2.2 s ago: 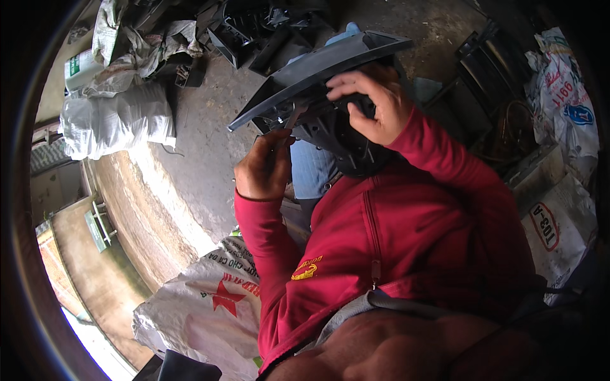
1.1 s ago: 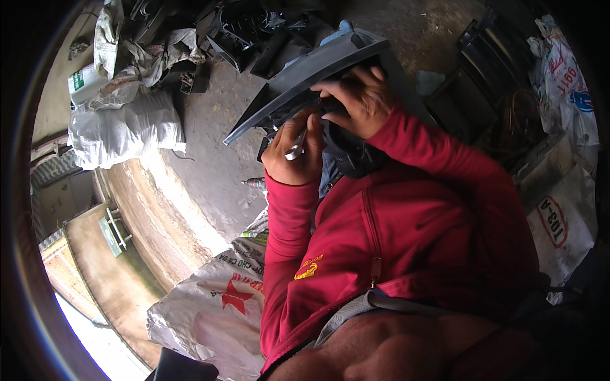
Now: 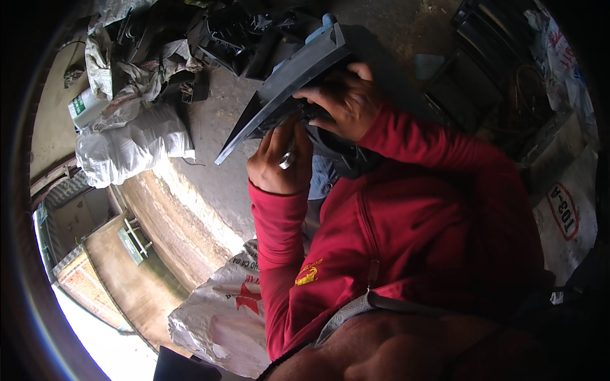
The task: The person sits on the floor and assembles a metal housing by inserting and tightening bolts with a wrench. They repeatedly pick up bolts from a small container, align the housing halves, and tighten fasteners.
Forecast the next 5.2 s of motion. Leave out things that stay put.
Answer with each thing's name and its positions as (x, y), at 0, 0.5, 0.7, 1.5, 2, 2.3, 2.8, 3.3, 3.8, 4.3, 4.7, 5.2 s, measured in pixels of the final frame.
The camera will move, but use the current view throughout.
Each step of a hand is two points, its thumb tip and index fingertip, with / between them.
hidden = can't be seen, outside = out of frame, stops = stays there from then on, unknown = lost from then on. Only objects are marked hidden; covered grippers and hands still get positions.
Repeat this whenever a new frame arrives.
metal wrench: (290, 150) (314, 145) (284, 151) (290, 140) (289, 158) (267, 151) (290, 155) (273, 153) (299, 154) (260, 164) (278, 166) (299, 149)
left hand: (296, 127)/(293, 115) (310, 124)/(310, 110) (308, 120)/(299, 112) (304, 112)/(293, 112) (298, 127)/(293, 118) (289, 126)/(288, 119) (296, 125)/(291, 115) (298, 124)/(289, 115) (304, 126)/(297, 116) (263, 138)/(279, 124) (288, 129)/(286, 118) (304, 122)/(297, 110)

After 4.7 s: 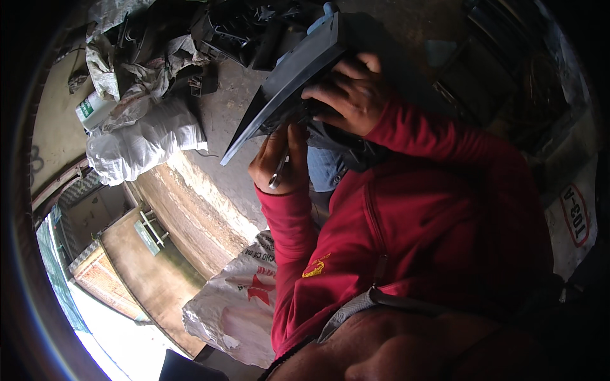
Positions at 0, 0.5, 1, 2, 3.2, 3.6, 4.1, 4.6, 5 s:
metal wrench: (282, 164) (304, 145) (276, 162) (269, 160) (294, 155) (281, 153) (287, 158) (276, 151) (289, 156)
left hand: (291, 126)/(289, 115) (307, 117)/(300, 106) (288, 130)/(287, 117) (272, 136)/(288, 119) (302, 121)/(294, 112) (297, 118)/(299, 111) (299, 123)/(294, 114) (286, 123)/(298, 113) (297, 121)/(295, 112)

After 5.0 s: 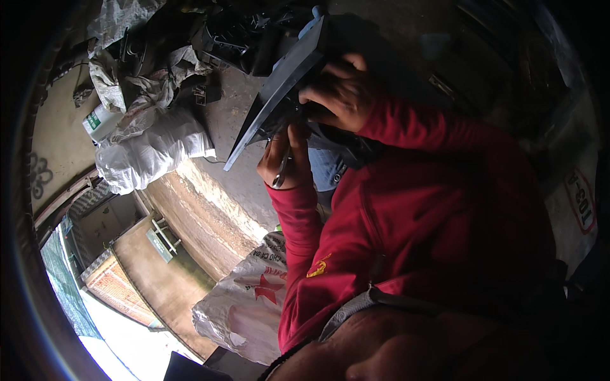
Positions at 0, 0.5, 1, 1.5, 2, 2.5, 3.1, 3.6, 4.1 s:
black housing with bracket: (295, 86) (297, 88) (291, 86) (297, 94) (292, 98) (299, 125) (315, 72) (312, 96) (314, 87)
metal wrench: (286, 159) (274, 155) (298, 152) (277, 156) (265, 162) (249, 172) (236, 138) (254, 113) (277, 139)
left hand: (291, 125)/(289, 116) (272, 129)/(291, 117) (304, 118)/(297, 106) (281, 128)/(295, 117) (260, 142)/(277, 124) (244, 160)/(251, 148) (259, 116)/(244, 107) (279, 105)/(262, 96) (278, 128)/(284, 125)
right hand: (312, 114)/(298, 97) (316, 115)/(302, 97) (312, 116)/(295, 96) (320, 116)/(308, 100) (319, 111)/(316, 101) (242, 120)/(237, 108) outside (351, 89)/(332, 78) (336, 87)/(322, 73)

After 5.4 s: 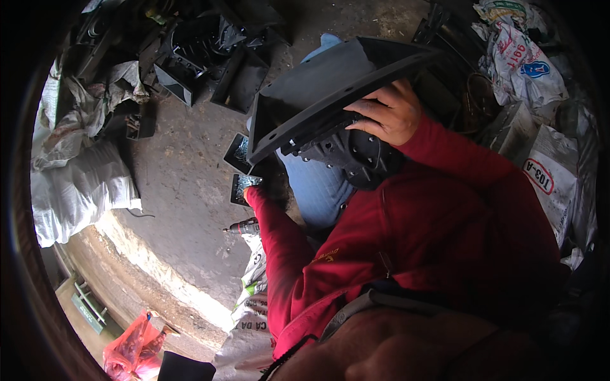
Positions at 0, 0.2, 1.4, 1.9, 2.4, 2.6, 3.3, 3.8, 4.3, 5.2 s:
black housing with bracket: (338, 105) (337, 107) (354, 96) (341, 100) (338, 102) (341, 102) (342, 103) (340, 102) (342, 104) (344, 105)
metal wrench: hidden hidden hidden (338, 146) (333, 152) (336, 152) (352, 160) (349, 157) (360, 139) (353, 158)
left hand: (249, 180)/(247, 183) (248, 182)/(246, 184) (333, 123)/(321, 106) (332, 144)/(335, 120) (343, 139)/(336, 119) (345, 137)/(334, 117) (353, 143)/(335, 118) (349, 143)/(334, 119) (364, 142)/(341, 118) (364, 147)/(342, 119)
right hand: (354, 128)/(349, 107) (354, 126)/(348, 106) (360, 132)/(359, 98) (353, 130)/(348, 104) (358, 131)/(354, 106) (359, 130)/(356, 105) (361, 131)/(358, 103) (360, 130)/(361, 103) (367, 121)/(364, 94) (362, 130)/(362, 103)

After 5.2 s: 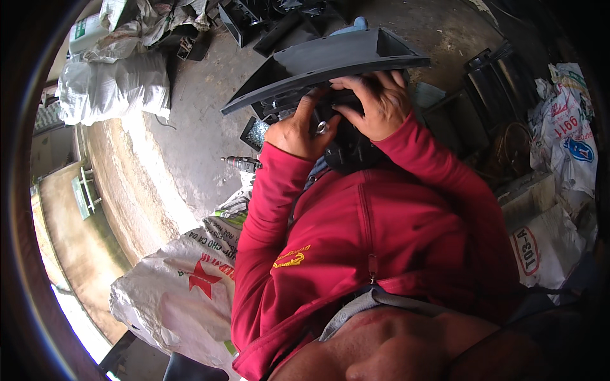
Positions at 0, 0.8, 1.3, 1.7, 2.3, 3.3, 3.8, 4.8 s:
metal wrench: (321, 125) (318, 123) (318, 123) (319, 123) (325, 127) (316, 124) (318, 128) (309, 133)

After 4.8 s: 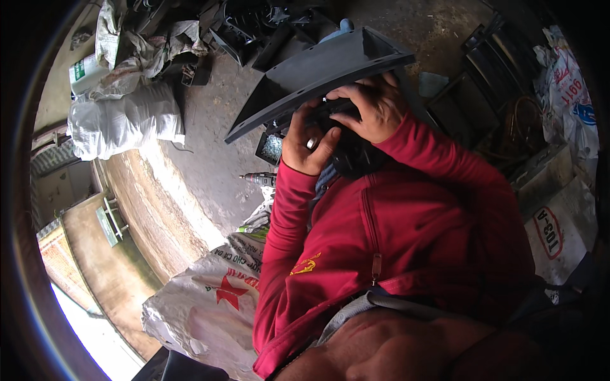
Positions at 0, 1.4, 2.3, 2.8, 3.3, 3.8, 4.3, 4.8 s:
metal wrench: (312, 142) (312, 143) (273, 163) (269, 162) (314, 118) (324, 124) (325, 124) (329, 129)
left hand: (336, 134)/(314, 103) (327, 131)/(321, 106) (252, 155)/(276, 139) (288, 129)/(288, 122) (324, 116)/(315, 95) (327, 120)/(313, 95) stops

